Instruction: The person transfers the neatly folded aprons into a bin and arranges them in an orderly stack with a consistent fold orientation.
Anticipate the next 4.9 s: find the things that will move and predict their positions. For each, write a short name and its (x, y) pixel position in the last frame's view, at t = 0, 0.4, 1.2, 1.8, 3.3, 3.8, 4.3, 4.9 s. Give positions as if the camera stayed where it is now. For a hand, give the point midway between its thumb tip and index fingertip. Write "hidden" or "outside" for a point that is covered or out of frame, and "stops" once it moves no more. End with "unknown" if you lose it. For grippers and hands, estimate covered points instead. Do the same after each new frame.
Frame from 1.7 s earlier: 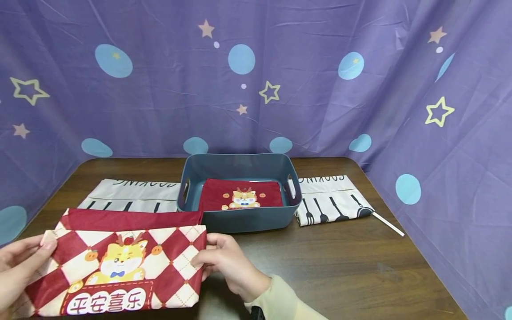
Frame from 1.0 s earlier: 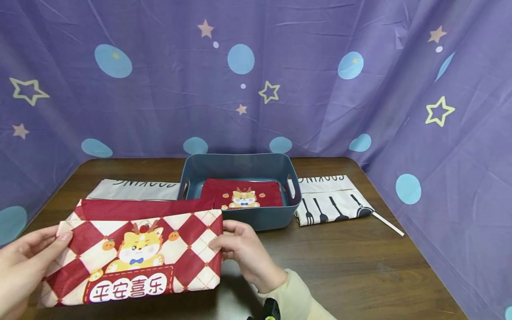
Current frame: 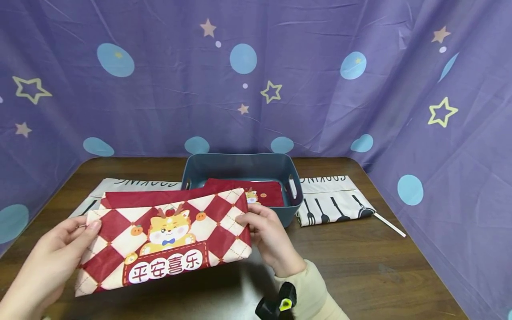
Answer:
red and white checkered apron: (166, 236) (178, 228) (184, 225) (194, 217) (218, 199) (222, 194) (225, 188) (229, 187)
left hand: (98, 225) (107, 221) (111, 213) (124, 202) (151, 186) (158, 181) (163, 175) (170, 174)
right hand: (230, 212) (240, 205) (247, 202) (257, 195) (274, 185) (275, 180) stops

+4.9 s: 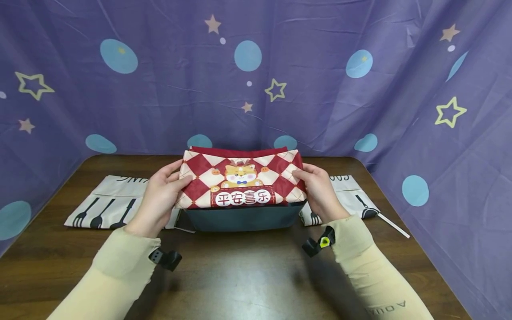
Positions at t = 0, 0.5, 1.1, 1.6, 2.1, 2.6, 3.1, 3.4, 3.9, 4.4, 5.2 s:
red and white checkered apron: (241, 179) (243, 180) (244, 178) (245, 176) (246, 196) stops
left hand: (181, 166) (184, 167) (186, 165) (188, 161) (181, 154) (183, 157) (190, 158) (196, 160) (210, 171) (223, 178) (242, 194)
right hand: (286, 168) (287, 170) (287, 169) (288, 168) (287, 168) (293, 166) (299, 165) (302, 167) (306, 171) (309, 178) (319, 187)

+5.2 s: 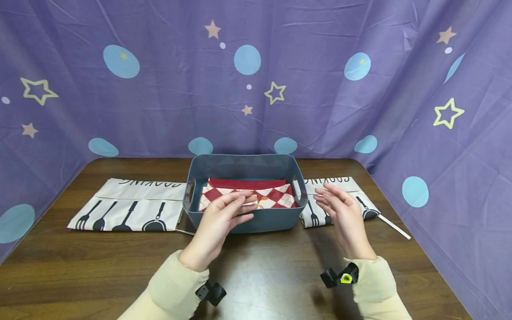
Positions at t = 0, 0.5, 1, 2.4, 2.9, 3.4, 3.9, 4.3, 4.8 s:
left hand: (242, 195) (252, 204) (262, 212) (277, 224) (285, 226) (290, 224) (296, 225) (302, 226) (306, 226)
right hand: (318, 188) (322, 193) (328, 196) (343, 202) (347, 203) (356, 200) (365, 197) (369, 200) (372, 203)

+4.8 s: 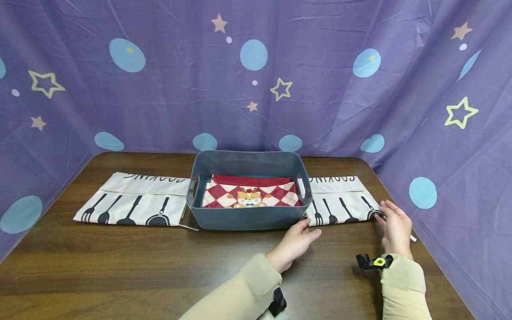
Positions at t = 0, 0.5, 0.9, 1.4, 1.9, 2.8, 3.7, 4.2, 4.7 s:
white apron with utensil print: (339, 199) (340, 199) (343, 205) (346, 213) (349, 220) (349, 225) (351, 233) stops
left hand: (310, 225) (310, 225) (311, 227) (311, 230) (309, 234) (312, 229) (310, 236) (315, 242) (317, 238)
right hand: (378, 204) (379, 205) (385, 210) (387, 214) (389, 218) (386, 218) (378, 224) stops

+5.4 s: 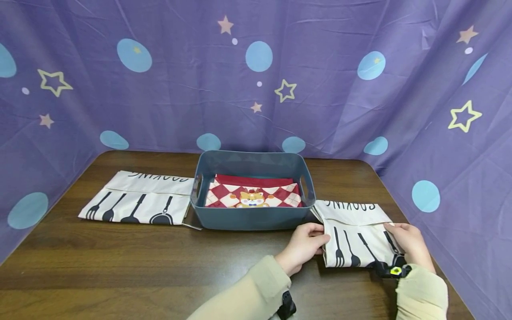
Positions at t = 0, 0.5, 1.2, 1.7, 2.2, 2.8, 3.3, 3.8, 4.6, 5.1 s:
white apron with utensil print: (358, 232) (360, 230) (366, 229) (375, 229) (372, 223) (358, 216) (351, 213) (339, 211) (325, 205) (319, 203)
left hand: (325, 234) (327, 233) (333, 233) (340, 233) (332, 225) (316, 212) (304, 205) (291, 199) (275, 194) (267, 193)
right hand: (381, 226) (384, 224) (394, 223) (399, 221) (401, 216) (392, 210) (384, 206) (375, 203) (364, 198) (360, 197)

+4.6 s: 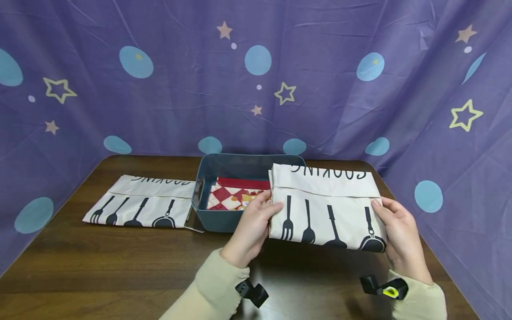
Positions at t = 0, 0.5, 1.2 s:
white apron with utensil print: (326, 206) (320, 204) (305, 203)
left hand: (275, 196) (267, 195) (251, 195)
right hand: (364, 199) (360, 198) (344, 196)

